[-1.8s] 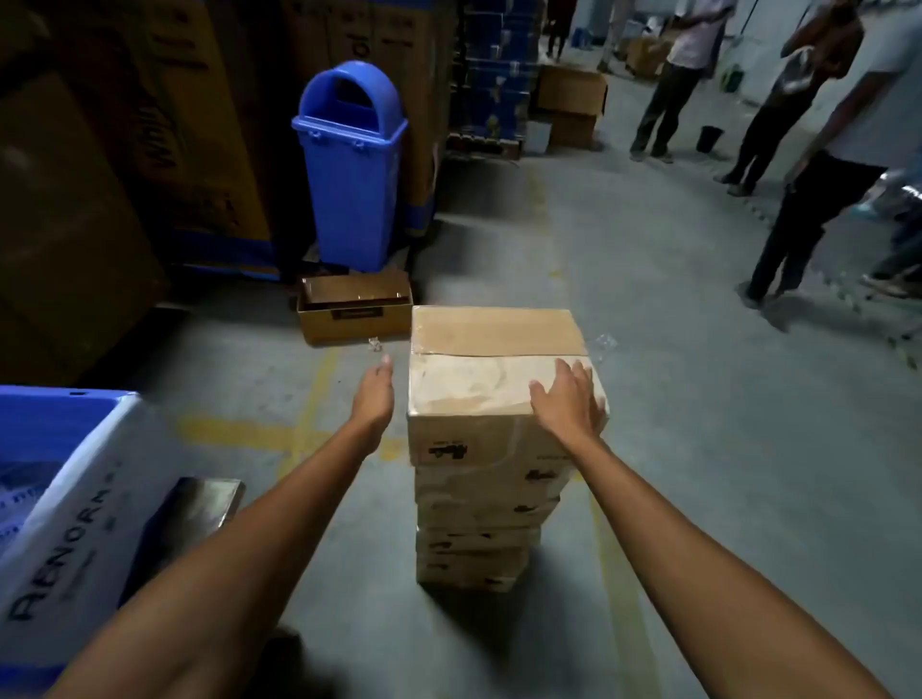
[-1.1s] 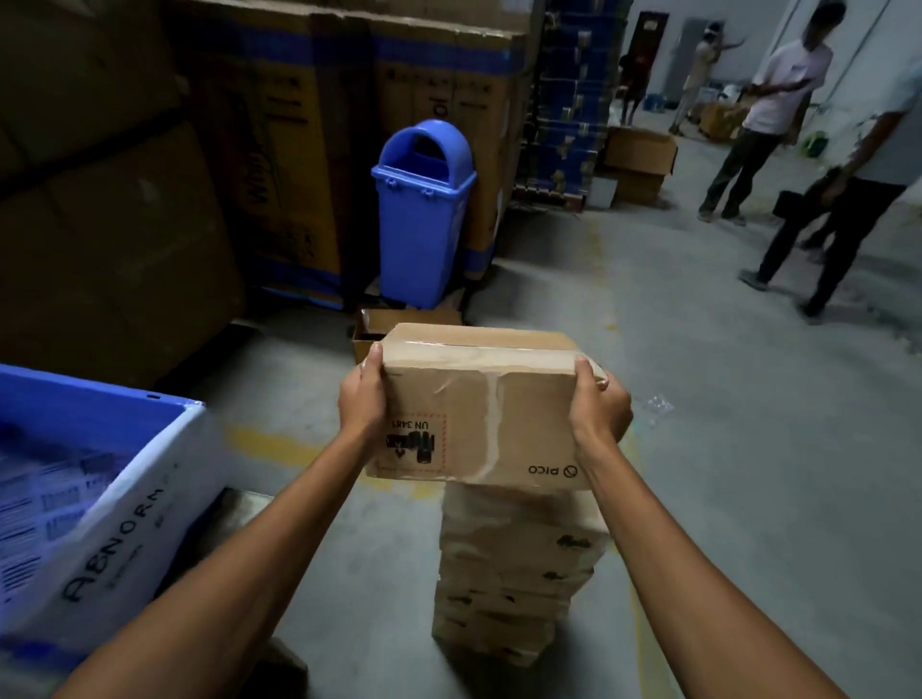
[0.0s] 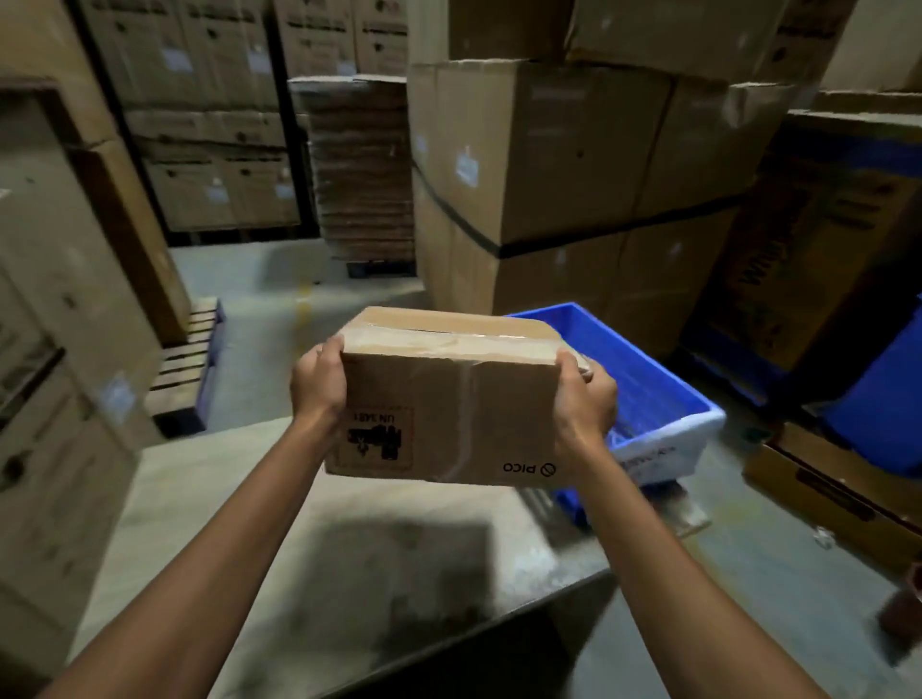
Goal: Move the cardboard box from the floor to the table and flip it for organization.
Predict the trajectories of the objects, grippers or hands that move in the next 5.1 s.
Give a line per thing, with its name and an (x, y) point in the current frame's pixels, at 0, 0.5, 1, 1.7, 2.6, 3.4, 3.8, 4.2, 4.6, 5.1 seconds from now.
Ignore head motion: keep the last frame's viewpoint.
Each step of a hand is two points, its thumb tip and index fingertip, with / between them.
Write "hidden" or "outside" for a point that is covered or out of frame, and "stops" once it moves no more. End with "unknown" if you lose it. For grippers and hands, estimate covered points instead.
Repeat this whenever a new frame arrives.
brown PICO cardboard box: (451, 399) (380, 470) (352, 473) (341, 502) stops
left hand: (333, 334)/(350, 349) (286, 504)/(286, 483) (269, 527)/(261, 505) (310, 545)/(303, 510) (343, 518)/(331, 466) (308, 510)/(280, 484) (324, 512)/(317, 503) (301, 509)/(292, 499) (304, 502)/(269, 484) (326, 483)/(312, 453)
right hand: (570, 350)/(565, 357) (456, 465)/(454, 450) (432, 476)/(425, 453) (387, 519)/(379, 483) (337, 507)/(336, 465) (355, 505)/(379, 471) (339, 512)/(340, 495) (356, 493)/(371, 473) (372, 488)/(386, 475) (328, 477)/(329, 452)

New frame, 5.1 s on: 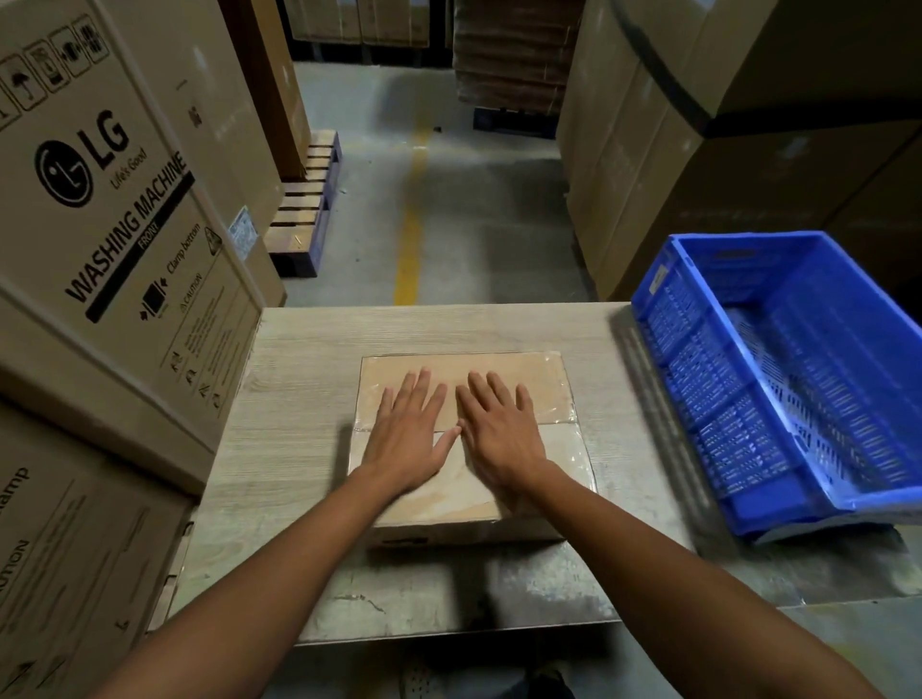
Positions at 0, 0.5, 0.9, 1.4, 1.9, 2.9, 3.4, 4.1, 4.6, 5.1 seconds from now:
brown PICO cardboard box: (468, 445) (468, 445) (468, 445) (463, 446) (466, 400) (454, 422) stops
left hand: (457, 423)/(442, 378) (452, 412)/(422, 367) (441, 403)/(399, 362) (432, 407)/(351, 362) (402, 362)/(328, 307) (430, 460)/(426, 434) (400, 477)/(388, 421) (488, 445)/(471, 378) (456, 379)/(439, 341) (412, 363)/(381, 330)
right hand: (460, 417)/(462, 381) (456, 412)/(474, 370) (458, 410)/(490, 362) (478, 416)/(534, 369) (519, 383)/(590, 313) (464, 447)/(470, 424) (418, 459)/(408, 426) (491, 438)/(492, 398) (484, 383)/(501, 363) (442, 385)/(444, 351)

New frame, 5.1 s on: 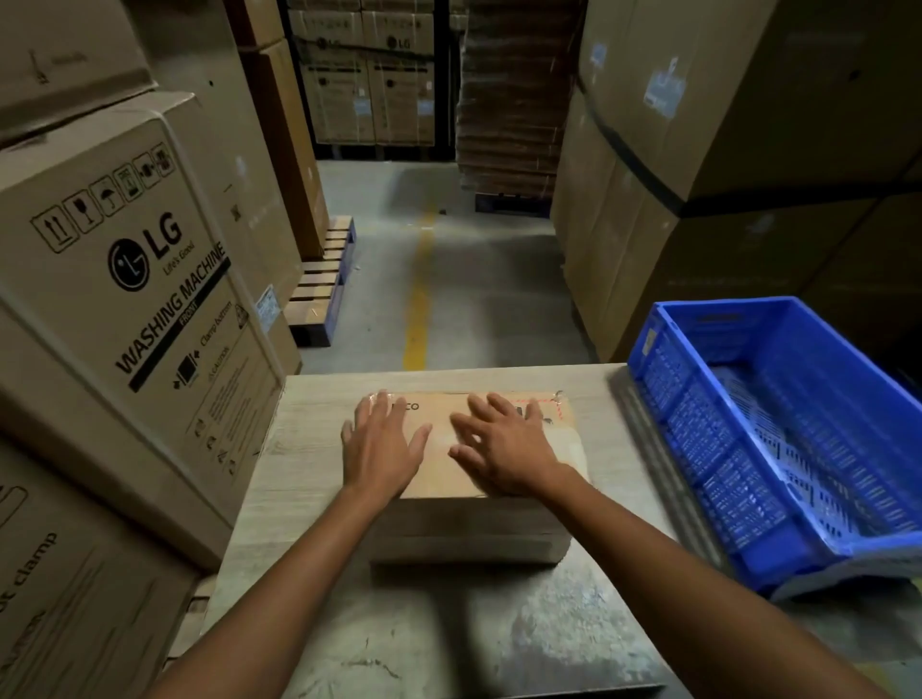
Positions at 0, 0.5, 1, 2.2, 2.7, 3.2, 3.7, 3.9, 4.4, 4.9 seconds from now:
brown PICO cardboard box: (467, 473) (465, 480) (471, 482) (472, 492) (472, 492) (472, 492) (472, 492) (472, 492) (465, 482) (467, 482)
left hand: (427, 421)/(400, 392) (413, 437)/(365, 392) (410, 538)/(365, 501) (420, 531)/(413, 519) (472, 501)/(469, 476) (457, 467)/(440, 436) (482, 460)/(474, 426) (447, 459)/(404, 429) (398, 439)/(359, 424) (371, 503)/(345, 497)
right hand: (455, 440)/(456, 410) (522, 440)/(550, 425) (528, 543)/(561, 505) (436, 548)/(434, 525) (479, 509)/(511, 482) (457, 477)/(468, 450) (494, 463)/(510, 430) (508, 475)/(537, 452) (518, 465)/(569, 418) (535, 522)/(590, 481)

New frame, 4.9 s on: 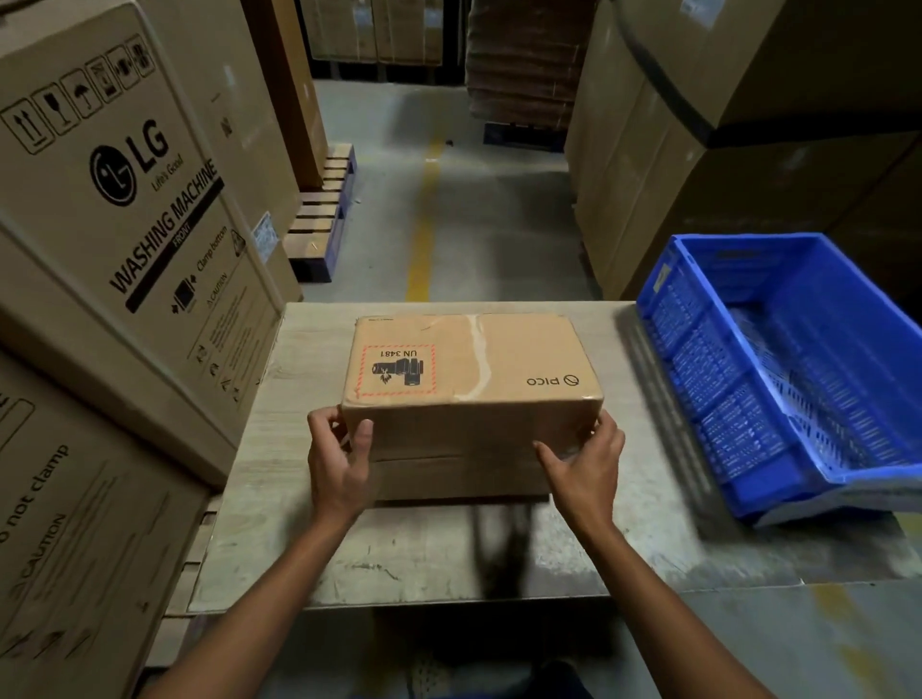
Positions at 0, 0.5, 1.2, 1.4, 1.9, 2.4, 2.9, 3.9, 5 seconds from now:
left hand: (373, 417)/(347, 413) (423, 458)/(406, 422) (437, 439)/(421, 375) (482, 446)/(469, 375) (476, 391)/(460, 352) (437, 374)/(405, 339) (435, 383)/(374, 325) (451, 458)/(427, 437) (420, 404)/(394, 378)
right hand: (535, 445)/(593, 408) (491, 450)/(490, 419) (433, 454)/(419, 381) (475, 452)/(477, 376) (483, 391)/(498, 349) (502, 369)/(534, 344) (525, 380)/(592, 319) (491, 454)/(502, 433) (496, 427)/(537, 394)

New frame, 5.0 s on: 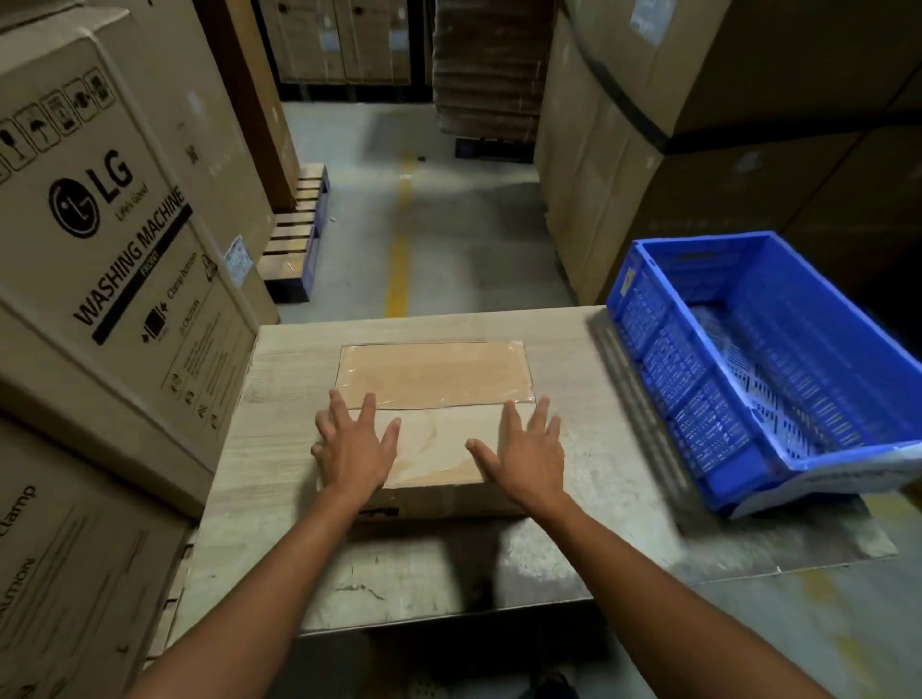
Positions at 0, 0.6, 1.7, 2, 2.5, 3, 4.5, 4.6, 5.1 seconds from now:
brown PICO cardboard box: (435, 427) (483, 389) (424, 385) (424, 385) (424, 385) (424, 385) (425, 387) (427, 375) (431, 426)
left hand: (395, 419)/(368, 395) (396, 398)/(394, 401) (434, 430)/(411, 395) (430, 428)/(410, 399) (414, 347)/(416, 338) (417, 316)/(415, 312) (401, 322)/(396, 319) (396, 302)/(391, 301) (336, 390)/(372, 396)
right hand: (471, 438)/(511, 402) (477, 361)/(499, 303) (451, 383)/(456, 384) (447, 385)/(454, 389) (423, 356)/(436, 360) (423, 317)/(437, 324) (446, 331)/(459, 312) (449, 322)/(474, 290) (522, 393)/(485, 417)

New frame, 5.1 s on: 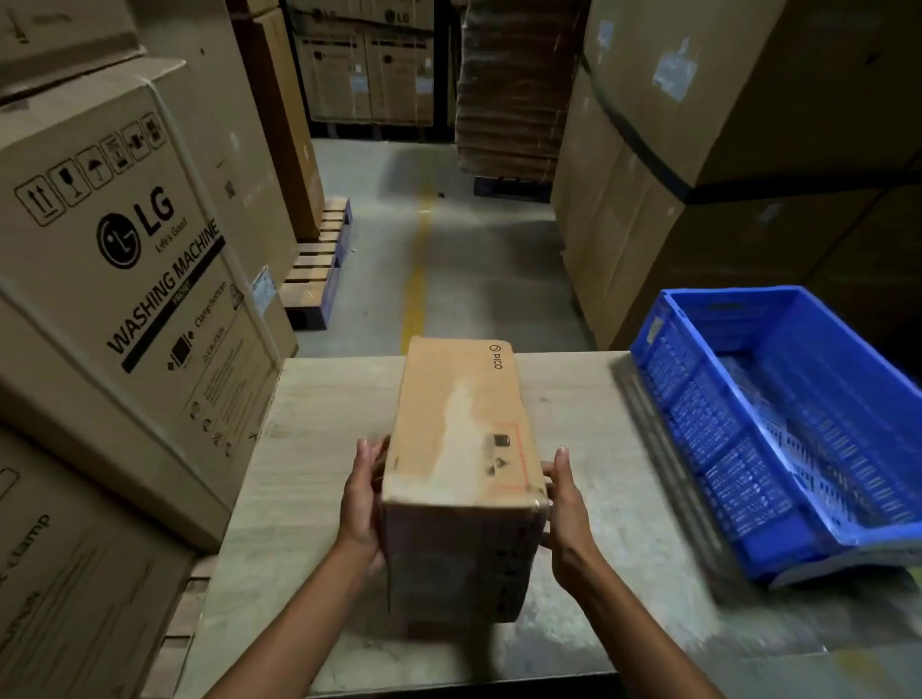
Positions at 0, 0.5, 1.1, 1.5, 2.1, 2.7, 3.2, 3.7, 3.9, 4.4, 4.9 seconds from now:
brown PICO cardboard box: (462, 478) (462, 488) (460, 471) (461, 472) (459, 484) (459, 484) (459, 484) (459, 484) (459, 484) (445, 479) (538, 458)
left hand: (369, 439)/(402, 443) (378, 401)/(407, 433) (370, 359)/(419, 376) (381, 421)/(400, 431) (444, 515)/(438, 511) (447, 517)/(445, 475) (459, 455)/(453, 408) (438, 406)/(439, 421) (433, 411)/(417, 374) (417, 386)/(405, 351) (551, 371)/(542, 350)
right hand: (559, 450)/(518, 472) (542, 413)/(511, 438) (552, 363)/(506, 378) (547, 412)/(510, 421) (493, 506)/(485, 494) (464, 510)/(466, 470) (462, 441)/(464, 441) (456, 399)/(467, 405) (452, 419)/(459, 403) (429, 457)/(441, 405) (602, 391)/(589, 400)

